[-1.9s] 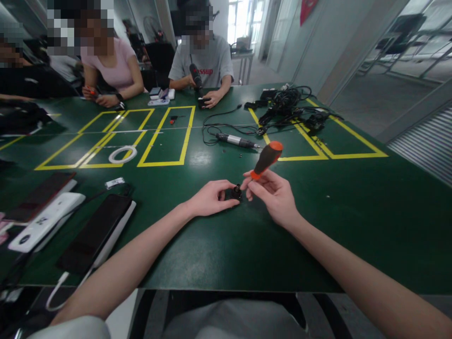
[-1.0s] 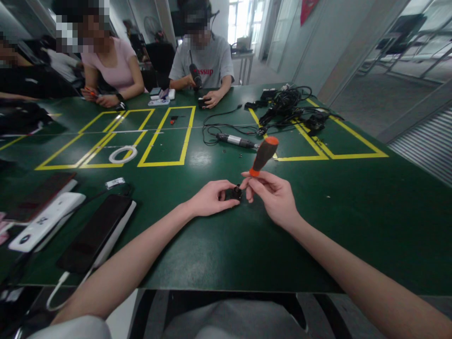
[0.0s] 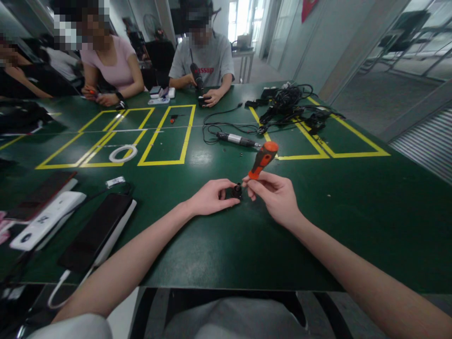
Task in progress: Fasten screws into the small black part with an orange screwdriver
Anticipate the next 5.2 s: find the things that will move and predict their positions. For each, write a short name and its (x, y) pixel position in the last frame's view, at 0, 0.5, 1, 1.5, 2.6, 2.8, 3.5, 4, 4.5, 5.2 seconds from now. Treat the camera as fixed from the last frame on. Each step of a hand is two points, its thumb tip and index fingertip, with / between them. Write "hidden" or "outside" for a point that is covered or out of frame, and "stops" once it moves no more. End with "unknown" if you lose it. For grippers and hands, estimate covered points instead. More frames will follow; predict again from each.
right hand: (244, 181)/(245, 185) (246, 180)/(245, 184) (249, 181)/(247, 179) (246, 183)/(247, 178) (243, 183)/(245, 187) (248, 181)/(244, 179) (243, 183)/(247, 190) (239, 189)/(246, 185) (241, 185)/(247, 187) (243, 183)/(246, 185)

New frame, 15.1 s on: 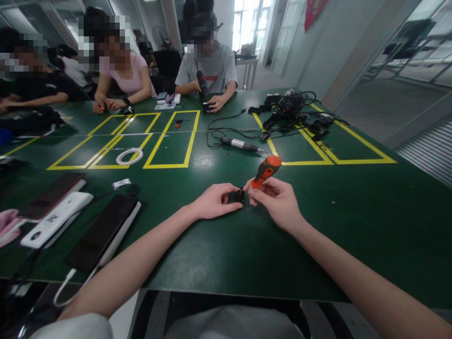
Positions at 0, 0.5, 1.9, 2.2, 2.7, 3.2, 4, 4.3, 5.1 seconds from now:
orange and black screwdriver: (263, 174) (265, 169) (244, 183) (244, 183) (244, 183) (244, 184) (236, 174) stops
small black plastic part: (240, 196) (240, 197) (243, 195) (252, 193) (240, 207) stops
dark gray cylindrical part with stem: (232, 197) (232, 197) (235, 189) (236, 187) (261, 184) (273, 164) (249, 189) (246, 190) (423, 194)
left hand: (243, 207)/(241, 199) (243, 207)/(240, 199) (245, 201)/(241, 189) (243, 194)/(236, 185) (236, 200)/(237, 184) (221, 170)/(222, 173) (219, 179)/(230, 181) stops
right hand: (244, 191)/(251, 191) (243, 190)/(249, 189) (255, 183)/(256, 185) (239, 199)/(234, 183) (247, 187)/(248, 181) (266, 165)/(269, 166) (242, 196)/(244, 180) (242, 197)/(238, 180) unknown

